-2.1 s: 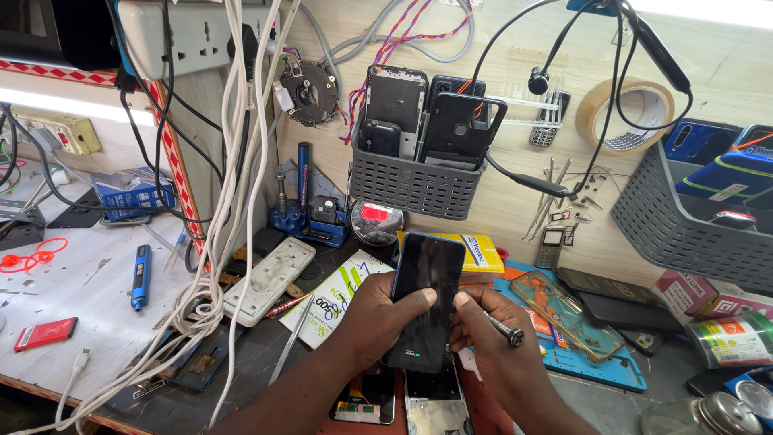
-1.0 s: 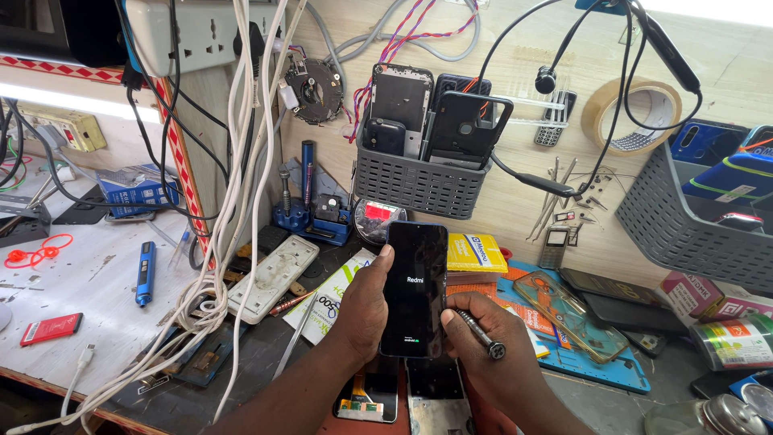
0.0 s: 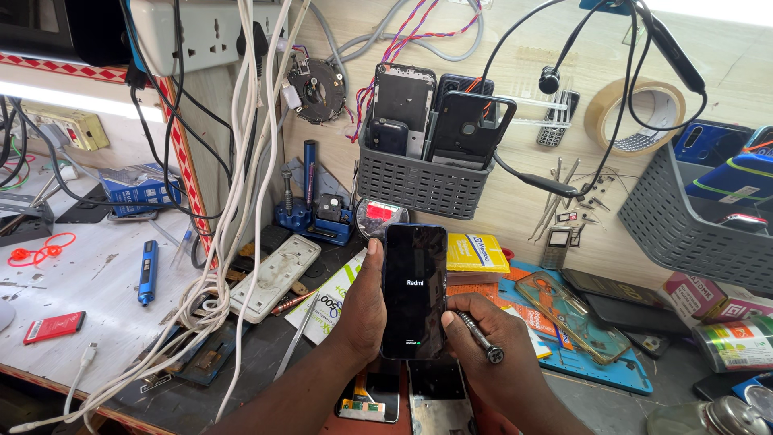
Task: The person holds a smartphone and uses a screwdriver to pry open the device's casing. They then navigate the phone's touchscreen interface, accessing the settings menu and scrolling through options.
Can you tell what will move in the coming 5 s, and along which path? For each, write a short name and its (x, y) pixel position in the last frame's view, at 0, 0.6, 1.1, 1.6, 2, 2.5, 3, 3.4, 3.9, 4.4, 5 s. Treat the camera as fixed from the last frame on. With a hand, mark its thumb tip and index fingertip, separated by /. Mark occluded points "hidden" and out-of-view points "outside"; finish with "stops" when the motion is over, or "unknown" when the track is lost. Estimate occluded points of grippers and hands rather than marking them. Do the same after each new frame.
metal precision screwdriver: (477, 334) (477, 334) (476, 333) (476, 334) (476, 334) (476, 334) (476, 334) (476, 334) (454, 362) (453, 366) (455, 357)
left hand: (371, 240)/(419, 238) (375, 243)/(420, 247) (375, 242)/(419, 247) (376, 242)/(423, 249) (377, 242)/(424, 253) (390, 247)/(425, 272) (391, 248)/(426, 270) (389, 246)/(427, 266) (399, 253)/(424, 269) (402, 257)/(427, 276) (410, 272)/(413, 253)
right hand: (445, 319)/(438, 317) (446, 319)/(440, 319) (446, 320)/(440, 315) (446, 320)/(441, 318) (446, 319)/(441, 316) (445, 320)/(441, 318) (446, 320)/(443, 315) (445, 320)/(442, 316) (420, 358)/(421, 333) (404, 393)/(423, 337) (415, 376)/(423, 331)

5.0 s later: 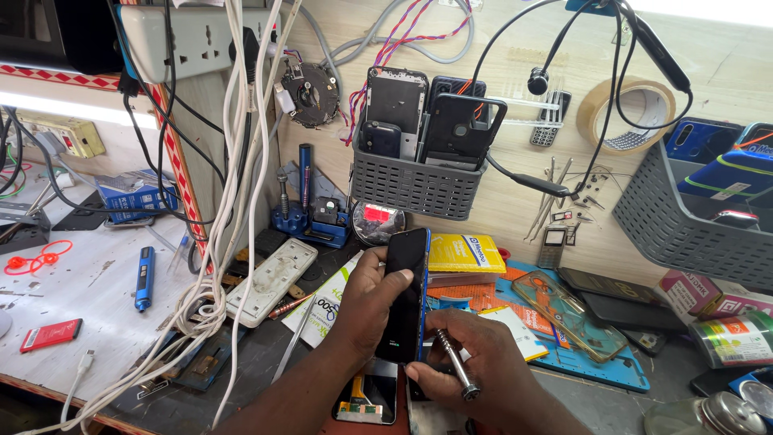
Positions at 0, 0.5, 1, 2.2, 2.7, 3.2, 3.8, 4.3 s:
blue Redmi smartphone: (405, 297) (404, 295) (406, 290) (412, 293) (415, 300) (417, 302) stops
metal precision screwdriver: (452, 356) (452, 354) (454, 349) (494, 329) (479, 333) (485, 333) (489, 329) (493, 321)
left hand: (406, 273)/(409, 253) (420, 276)/(405, 250) (428, 279)/(401, 246) (415, 267)/(403, 250) stops
right hand: (412, 376)/(420, 331) (412, 370)/(420, 325) (418, 362)/(423, 321) (454, 301)/(441, 325) (442, 309)/(440, 330) (448, 307)/(440, 325) (455, 304)/(442, 314) (462, 296)/(453, 304)

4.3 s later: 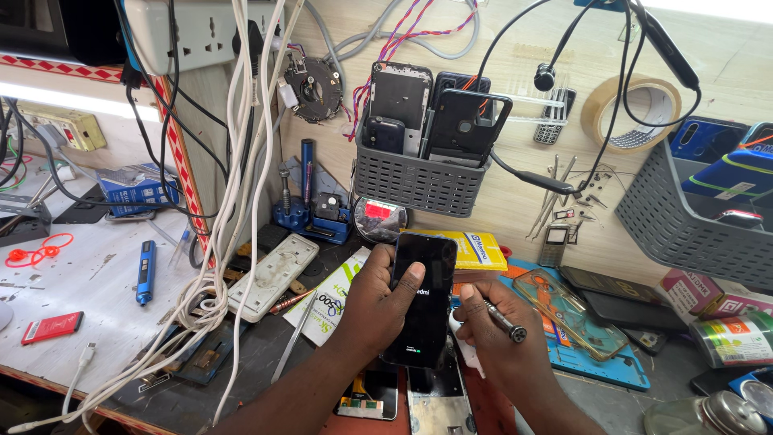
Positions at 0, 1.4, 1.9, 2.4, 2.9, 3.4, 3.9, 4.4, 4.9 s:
metal precision screwdriver: (498, 317) (489, 316) (489, 317) (488, 318) (493, 306) (513, 286) (524, 293) (509, 287) (496, 280)
left hand: (422, 265)/(420, 262) (415, 261)/(414, 272) stops
right hand: (467, 291)/(457, 299) (465, 300)/(465, 291) (465, 301)/(465, 293) (464, 302)/(466, 295) (469, 295)/(465, 287) (485, 284)/(483, 295) (549, 266)/(513, 304) (517, 267)/(514, 313) (492, 282)/(481, 289)

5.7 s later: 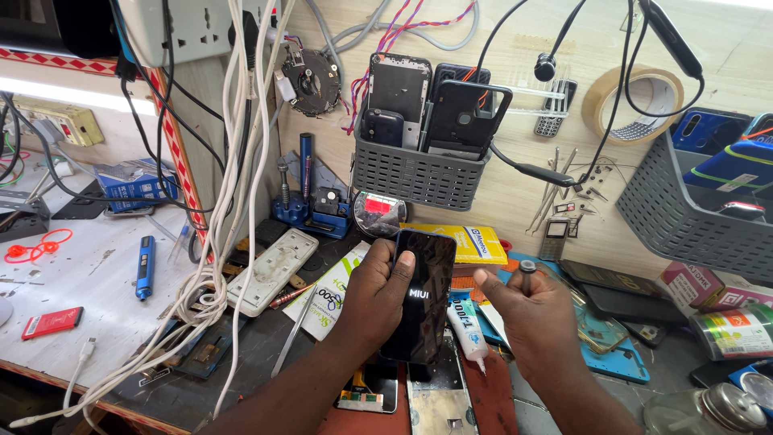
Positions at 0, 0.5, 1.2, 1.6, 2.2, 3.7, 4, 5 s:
metal precision screwdriver: (527, 285) (516, 288) (509, 289) (505, 283) (501, 286) (503, 303) stops
right hand: (489, 271)/(510, 306) (476, 285)/(502, 309) (471, 288)/(497, 314) (479, 281)/(477, 298) (495, 276)/(491, 299) (510, 271)/(493, 301) (524, 257)/(499, 302) (504, 274)/(505, 306)

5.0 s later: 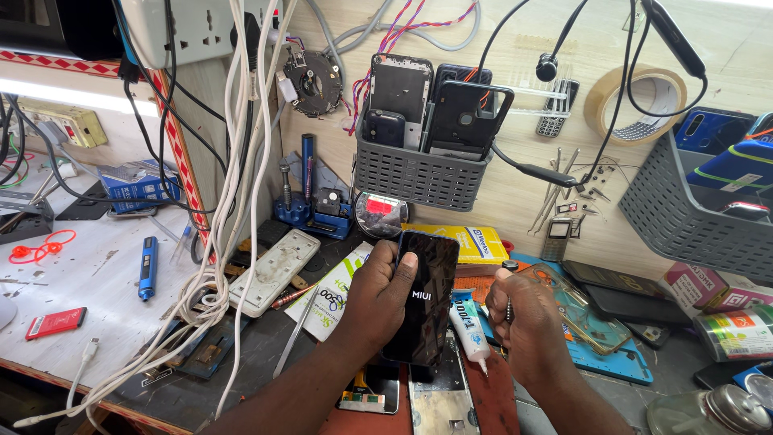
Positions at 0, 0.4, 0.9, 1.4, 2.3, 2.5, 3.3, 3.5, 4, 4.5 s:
metal precision screwdriver: (508, 307) (508, 302) (508, 281) (506, 304) stops
right hand: (505, 275)/(505, 307) (519, 268)/(501, 302) (486, 274)/(489, 299) (512, 263)/(499, 305) (526, 260)/(495, 303) (522, 261)/(496, 302) (513, 265)/(498, 303) (513, 263)/(498, 300) (503, 268)/(498, 303) (521, 264)/(495, 302)

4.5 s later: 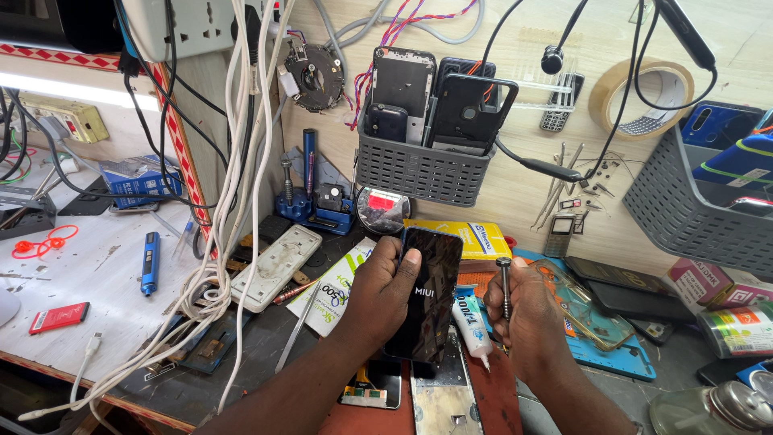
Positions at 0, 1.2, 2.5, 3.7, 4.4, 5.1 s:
blue Redmi smartphone: (424, 295) (423, 295) (409, 283) (406, 280) (408, 282) (418, 288)
metal precision screwdriver: (506, 300) (502, 274) (509, 280) (470, 298) (508, 282) (522, 281)
left hand: (417, 252)/(413, 266) (415, 252)/(413, 266) (391, 239)/(403, 251) (385, 237)/(397, 249) (392, 239)/(399, 253) (409, 246)/(409, 257)
right hand: (523, 261)/(497, 300) (489, 270)/(491, 301) (507, 276)/(492, 270) (456, 301)/(452, 282) (487, 275)/(489, 258) (507, 266)/(502, 279)

